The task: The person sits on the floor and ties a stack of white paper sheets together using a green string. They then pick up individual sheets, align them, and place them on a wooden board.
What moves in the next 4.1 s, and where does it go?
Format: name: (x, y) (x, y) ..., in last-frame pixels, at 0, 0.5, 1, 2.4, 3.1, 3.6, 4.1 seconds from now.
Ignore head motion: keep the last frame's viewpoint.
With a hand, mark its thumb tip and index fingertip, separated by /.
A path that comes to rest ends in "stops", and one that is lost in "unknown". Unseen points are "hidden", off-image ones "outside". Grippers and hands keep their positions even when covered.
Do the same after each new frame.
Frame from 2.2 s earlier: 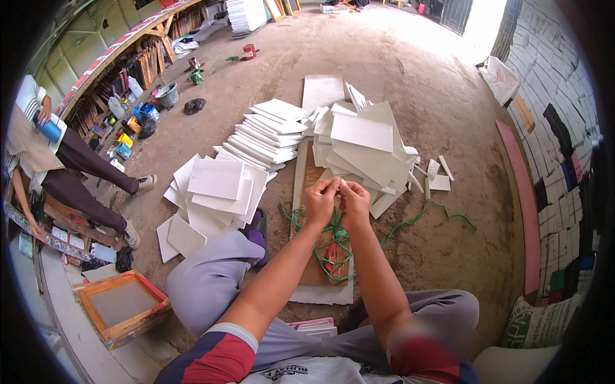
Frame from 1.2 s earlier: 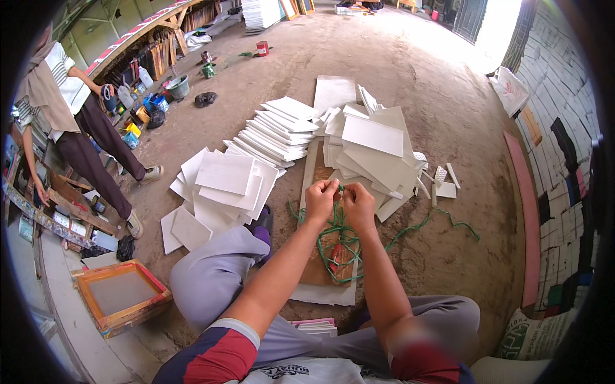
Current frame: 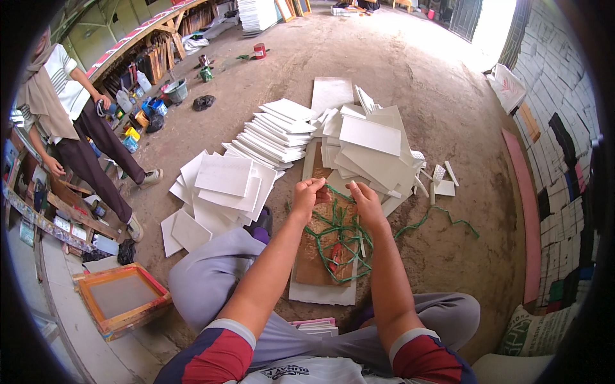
long green string: (338, 194) (346, 193) (363, 208) (345, 199) (333, 168) (328, 172) (329, 171)
left hand: (324, 178)/(325, 184) (337, 185)/(338, 186) (359, 209)/(351, 218) (348, 206)/(346, 205) (334, 177)/(342, 183) (323, 161)/(328, 165) (328, 164)/(330, 170)
right hand: (350, 186)/(348, 191) (360, 182)/(354, 199) (370, 182)/(376, 196) (358, 174)/(345, 174) (341, 181)/(337, 188) (336, 192)/(338, 191) (336, 195)/(340, 198)

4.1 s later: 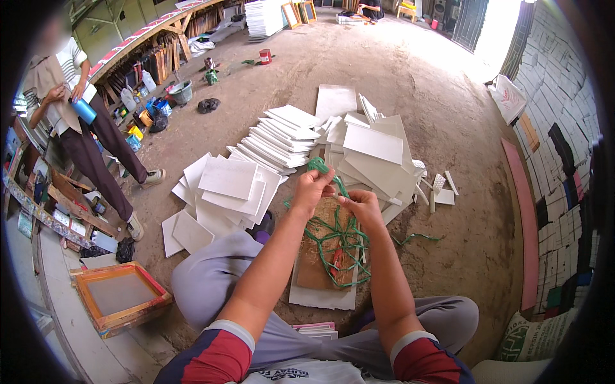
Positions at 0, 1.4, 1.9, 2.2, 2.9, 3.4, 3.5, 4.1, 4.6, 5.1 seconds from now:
long green string: (332, 177) (338, 183) (338, 183) (340, 187) (342, 186) (340, 187) (338, 187) (343, 186) (343, 189) (341, 191)
left hand: (331, 170)/(333, 176) (334, 178)/(334, 180) (337, 184)/(336, 187) (337, 183)/(337, 187) (338, 186)/(339, 190) (338, 186)/(337, 190) (337, 186)/(336, 191) (340, 194)/(339, 195) (338, 198)/(337, 188) (322, 184)/(320, 178)
right hand: (338, 200)/(342, 203) (338, 198)/(339, 200) (342, 190)/(342, 194) (346, 187)/(345, 191) (342, 191)/(342, 196) (341, 192)/(342, 196) (339, 196)/(341, 199) (344, 197)/(343, 199) (344, 199)/(344, 200) (364, 184)/(358, 185)

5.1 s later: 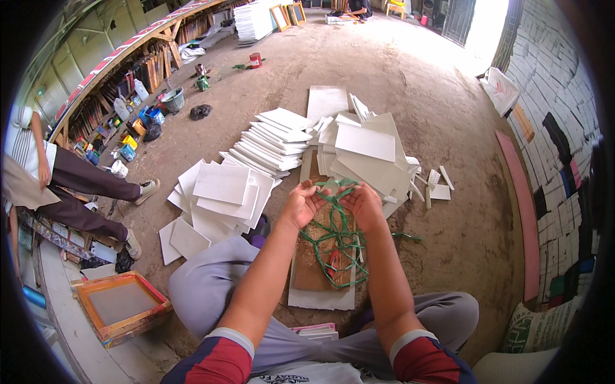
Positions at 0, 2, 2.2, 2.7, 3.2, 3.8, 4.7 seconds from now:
long green string: (334, 192) (346, 229) (346, 228) (329, 214) (303, 207) (304, 219) (333, 200)
left hand: (315, 185)/(313, 180) (318, 238)/(314, 230) (318, 234)/(313, 232) (272, 210)/(267, 214) (211, 214)/(209, 221) (230, 236)/(222, 224) (330, 201)/(333, 195)
right hand: (358, 183)/(352, 185) (370, 244)/(368, 238) (371, 242)/(371, 236) (384, 212)/(386, 217) (413, 194)/(412, 202) (413, 221)/(418, 217) (343, 197)/(344, 197)

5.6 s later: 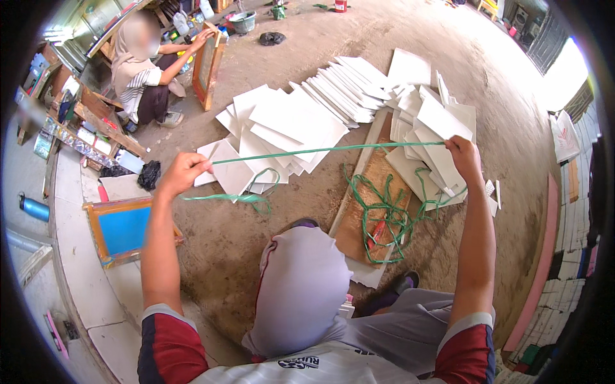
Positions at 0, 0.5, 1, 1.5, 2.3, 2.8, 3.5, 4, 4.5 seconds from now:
long green string: (327, 149) (280, 168) (279, 213) (268, 216) (282, 204) (293, 178) (300, 162) (266, 138) (250, 138)
left hand: (209, 164)/(207, 171) (103, 218)/(100, 230) (158, 265)/(151, 268) (192, 244)/(191, 250) (269, 212)/(271, 217) (194, 234)/(192, 244) (263, 163)/(257, 141) (226, 115)/(232, 118) (99, 176)/(102, 183)
right hand: (447, 142)/(449, 143) (464, 131)/(466, 136) (392, 130)/(395, 132) (348, 151)/(352, 151) (293, 205)/(293, 195) (385, 126)/(386, 122) (316, 114)/(311, 103) (300, 154)/(278, 154) (407, 122)/(413, 126)

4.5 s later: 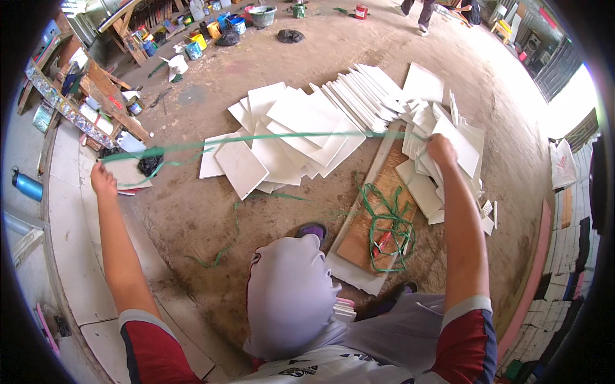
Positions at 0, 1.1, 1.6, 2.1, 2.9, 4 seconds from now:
long green string: (274, 136) (309, 214) (307, 227) (383, 123) (294, 211) (284, 234)
left hand: (101, 158)/(103, 165) (258, 206)/(260, 212) (276, 213)/(277, 218) (276, 213)/(277, 213) (262, 211)/(257, 217) (243, 231)/(237, 218)
right hand: (424, 139)/(428, 143) (368, 180)/(366, 171) (362, 176)/(364, 170) (428, 76)/(440, 64) (324, 194)/(324, 191) (314, 202)/(319, 201)

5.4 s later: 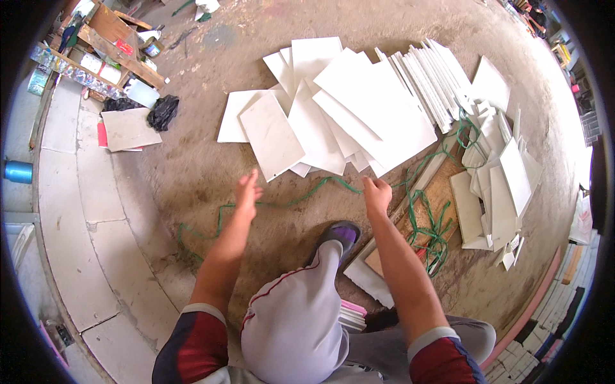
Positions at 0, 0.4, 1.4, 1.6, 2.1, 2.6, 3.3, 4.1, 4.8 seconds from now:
long green string: (322, 182) (341, 191) (341, 191) (341, 191) (341, 191) (341, 191) (341, 191) (341, 191) (292, 208)
tangled bundle of green string: (430, 230) (430, 230) (430, 230) (430, 230) (431, 234) (477, 219) (326, 135) (171, 167) (179, 171)
loose pile of white sheets: (327, 110) (331, 112) (320, 84) stops
left hand: (255, 173)/(246, 177) (282, 158)/(286, 170) (334, 147)/(329, 152) (370, 173)/(365, 176) (398, 202)/(391, 203) (445, 236)/(463, 178) (316, 140)/(315, 134) (178, 175)/(163, 178) (191, 256)/(191, 258)
right hand: (364, 181)/(371, 177) (403, 151)/(398, 150) (385, 169)/(406, 160) (406, 223)/(437, 209) (414, 233)/(419, 227) (481, 211)/(480, 209) (331, 137)/(336, 113) (297, 170)/(300, 155) (337, 207)/(333, 179)

